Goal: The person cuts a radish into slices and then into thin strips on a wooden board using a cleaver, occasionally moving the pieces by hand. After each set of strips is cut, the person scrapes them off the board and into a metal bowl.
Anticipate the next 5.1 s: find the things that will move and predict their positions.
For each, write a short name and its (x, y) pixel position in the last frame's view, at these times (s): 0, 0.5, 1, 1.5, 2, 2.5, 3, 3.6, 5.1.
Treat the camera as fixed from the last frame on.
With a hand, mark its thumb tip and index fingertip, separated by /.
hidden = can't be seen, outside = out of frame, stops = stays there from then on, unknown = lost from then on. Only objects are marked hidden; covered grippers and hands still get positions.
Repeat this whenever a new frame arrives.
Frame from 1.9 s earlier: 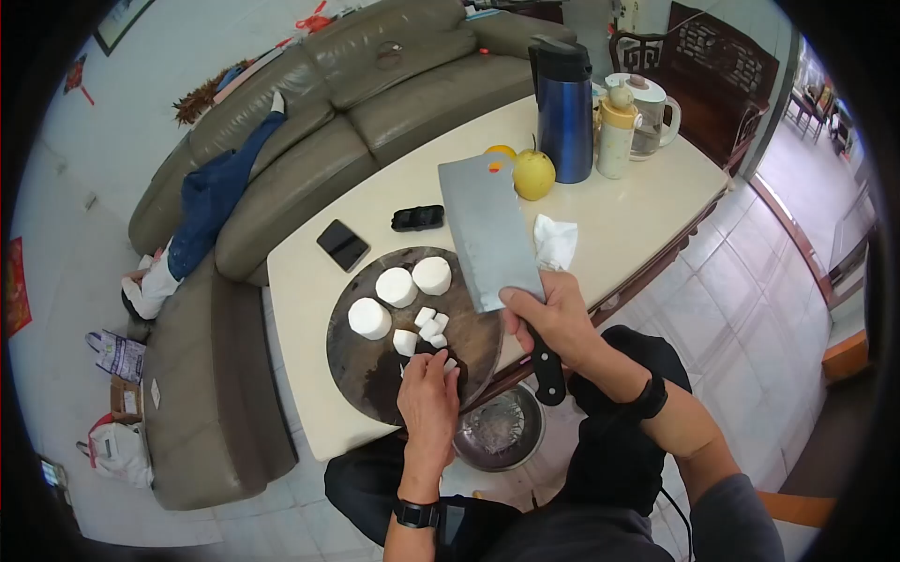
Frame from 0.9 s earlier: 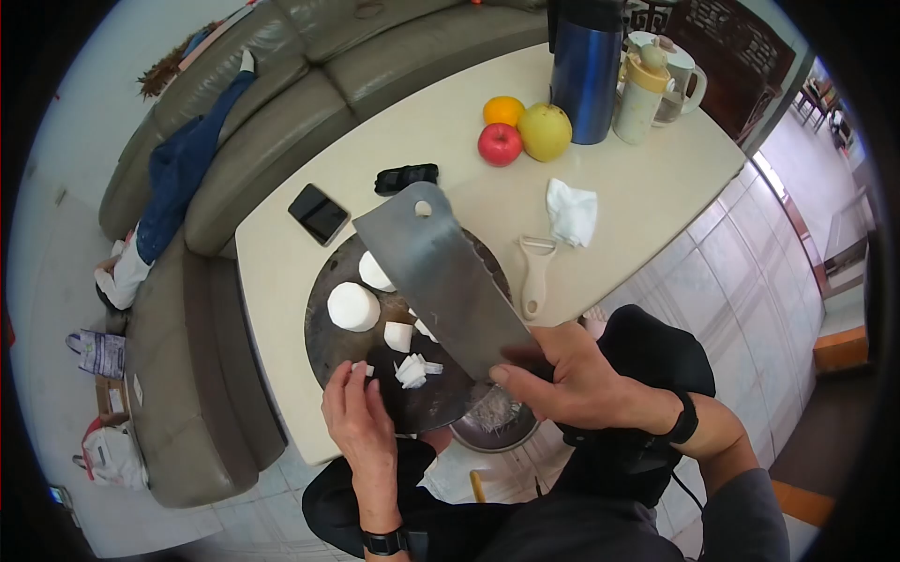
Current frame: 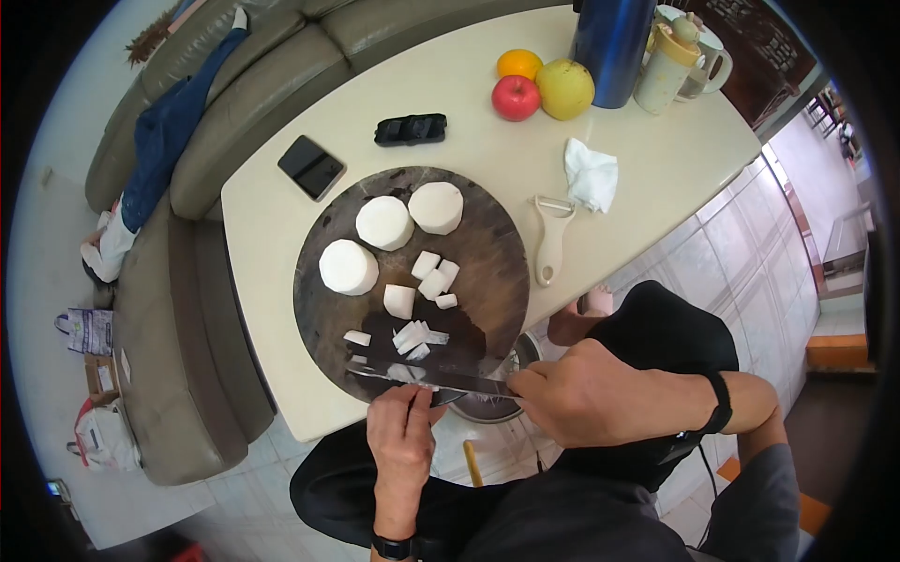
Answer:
steel cleaver with black handle: (436, 379) (451, 404) (434, 403) (434, 408) (421, 406) (458, 358) (456, 379) (457, 398) (414, 386)
left hand: (433, 407)/(429, 392) (430, 421)/(426, 410) (428, 423)/(427, 407) (424, 415)/(428, 402) (426, 417)/(428, 400) (425, 370)/(414, 358) (428, 393)/(422, 384) (431, 414)/(426, 396) (427, 411)/(425, 398)
right hand: (534, 407)/(536, 391) (550, 438)/(550, 415) (527, 439)/(529, 422) (527, 442)/(527, 423) (508, 441)/(512, 428) (558, 412)/(554, 388) (560, 428)/(554, 401) (551, 430)/(557, 410) (504, 430)/(499, 409)

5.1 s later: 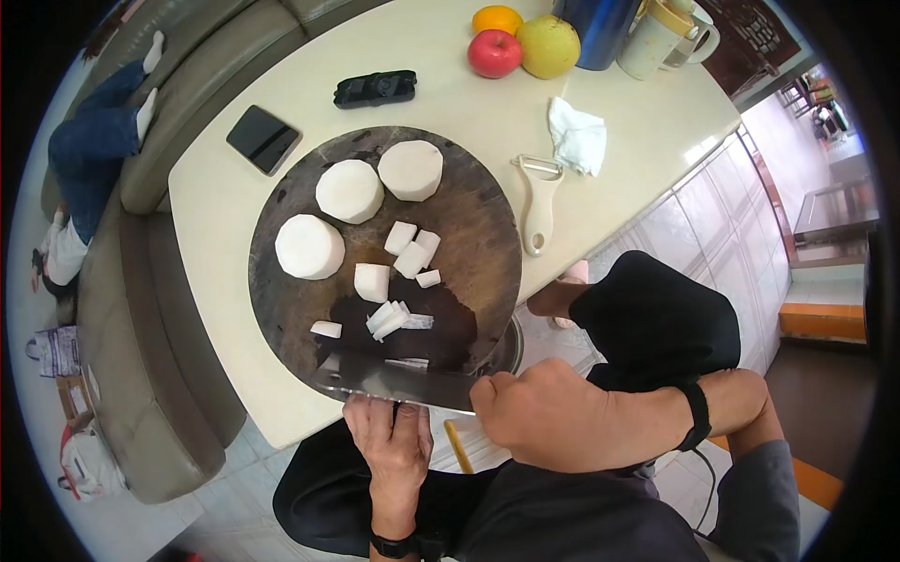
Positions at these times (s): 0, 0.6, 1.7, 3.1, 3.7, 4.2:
steel cleaver with black handle: (401, 382) (411, 392) (469, 376) (529, 371) (538, 354) (520, 332)
thin white radish slice: hidden hidden (429, 406) (480, 424) (466, 398) hidden
left hand: (414, 405)/(412, 392) (420, 407)/(414, 394) (425, 410)/(420, 403) (464, 433)/(470, 406) (470, 399)/(471, 391) (394, 335)/(387, 315)
right hand: (509, 423)/(503, 401) (521, 428)/(515, 410) (579, 412)/(583, 396) (601, 412)/(609, 414) (619, 405)/(618, 398) (606, 392)/(608, 379)

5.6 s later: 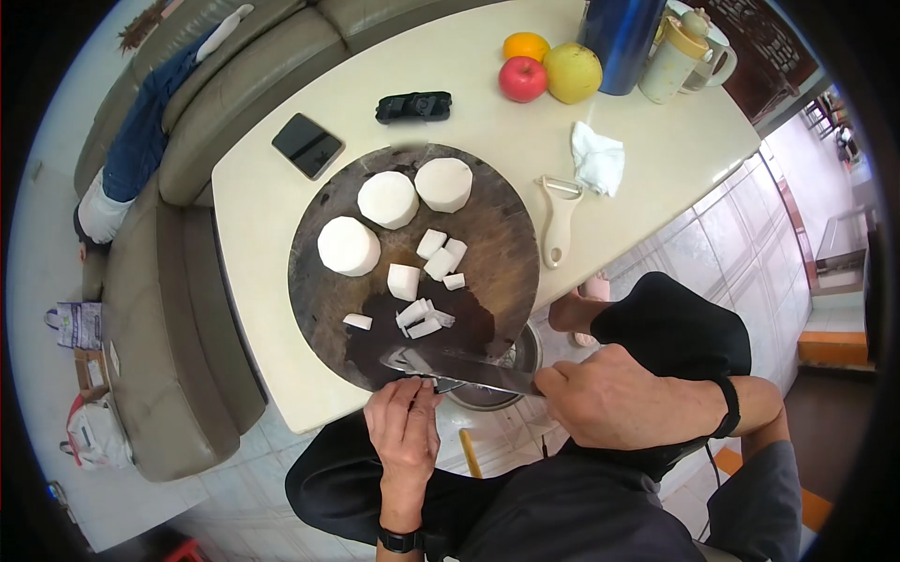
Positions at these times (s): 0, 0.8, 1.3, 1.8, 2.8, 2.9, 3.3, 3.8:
steel cleaver with black handle: (461, 371) (469, 367) (470, 368) (476, 369) (480, 357) stops
left hand: (430, 398)/(429, 386) (452, 395)/(426, 372) (427, 384)/(418, 371) (414, 385)/(418, 371) (419, 374)/(419, 359) stops
right hand: (564, 412)/(561, 390) (577, 413)/(568, 386) (579, 414)/(570, 387) (581, 412)/(574, 387) (583, 404)/(576, 379) stops

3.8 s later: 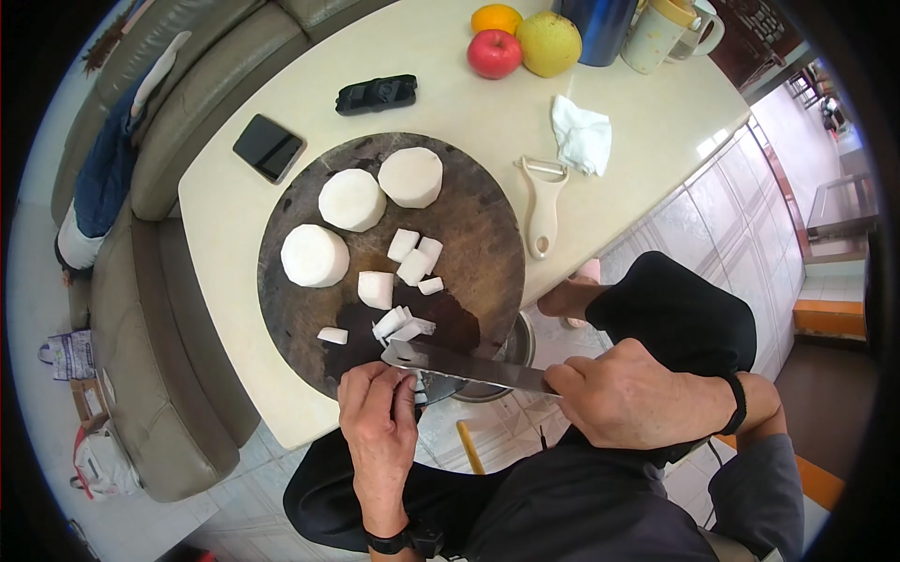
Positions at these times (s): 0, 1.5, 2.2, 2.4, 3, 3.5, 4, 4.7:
steel cleaver with black handle: (465, 367) (470, 345) (453, 371) (455, 373) (447, 347) (452, 378) (417, 376) (412, 379)
bunch of white radish slices: (419, 388) (412, 378) (419, 392) (418, 385) (415, 365) hidden hidden hidden
left hand: (409, 384)/(400, 374) (393, 374)/(398, 362) (410, 398)/(410, 381) (412, 398)/(408, 384) (412, 389)/(411, 375) (409, 396)/(409, 383) stops
right hand: (581, 410)/(574, 388) (583, 385)/(577, 369) (577, 411)/(567, 378) (575, 412)/(568, 377) (573, 383)/(561, 354) (574, 406)/(568, 380) (528, 410)/(532, 395) (530, 413)/(526, 396)

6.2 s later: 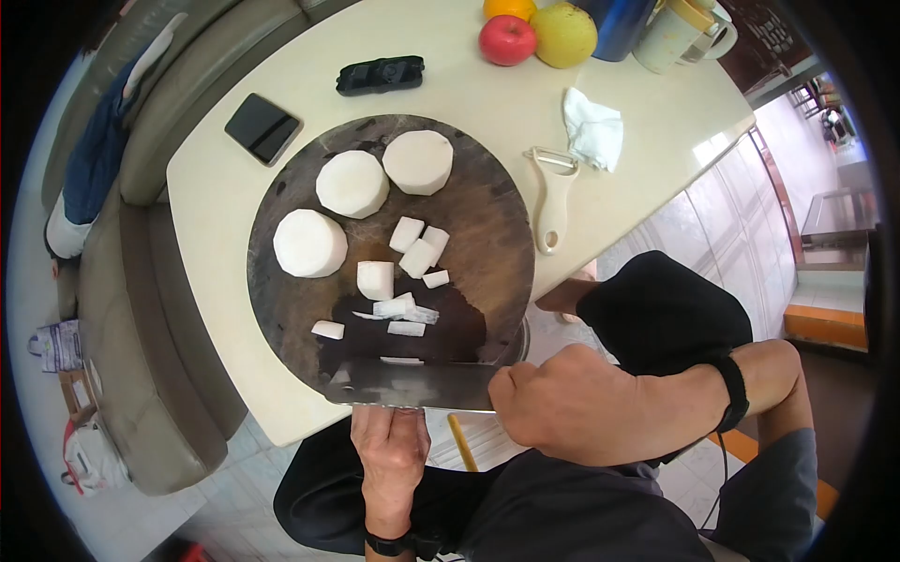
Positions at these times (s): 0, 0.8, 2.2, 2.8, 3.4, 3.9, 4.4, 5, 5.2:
steel cleaver with black handle: (415, 385) (413, 381) (440, 379) (486, 379) (486, 367) (475, 376) (456, 397) (407, 389) (418, 383)
bunch of white radish slices: hidden hidden (409, 389) (407, 374) (406, 370) (413, 378) (403, 372) (391, 370) (401, 364)
left hand: (409, 397)/(413, 385) (413, 393)/(413, 380) (403, 393)/(393, 389) (424, 398)/(403, 387) (405, 384)/(393, 370) (405, 390)/(402, 380) (412, 401)/(400, 392) stops
right hand: (536, 413)/(533, 396) (537, 410)/(522, 387) (567, 414)/(557, 387) (618, 408)/(617, 392) (616, 400)/(610, 382) (600, 405)/(595, 386) (581, 423)/(577, 401) (529, 419)/(527, 402) (539, 415)/(536, 396)

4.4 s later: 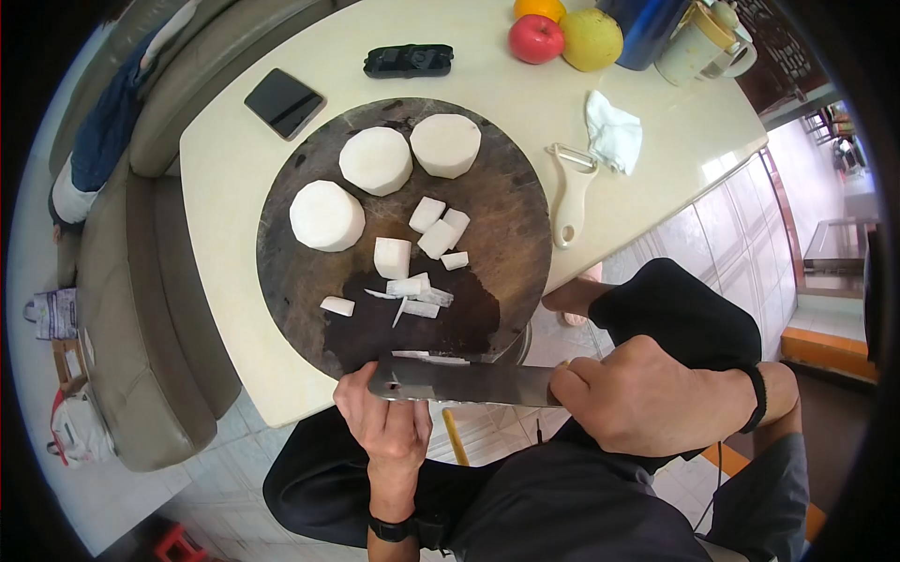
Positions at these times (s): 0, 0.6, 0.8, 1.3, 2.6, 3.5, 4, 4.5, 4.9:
steel cleaver with black handle: (467, 382) (417, 371) (429, 366) (421, 377) (430, 355) (443, 340) (449, 351) (451, 377) (459, 384)
bunch of white radish slices: (412, 355) (400, 352) (411, 346) hidden (419, 362) (415, 334) (426, 345) (437, 356) (437, 361)
left hand: (417, 386)/(407, 375) (415, 386)/(407, 377) (419, 383)/(410, 377) (414, 384)/(411, 371) (413, 374)/(399, 364) (404, 362)/(403, 344) (395, 368)/(395, 363) (416, 398)/(416, 385) (419, 405)/(420, 389)
right hand: (591, 416)/(590, 392) (539, 409)/(539, 391) (550, 405)/(549, 385) (542, 414)/(540, 394) (561, 393)/(552, 369) (572, 391)/(561, 354) (574, 394)/(567, 365) (578, 416)/(576, 385) (575, 413)/(578, 392)

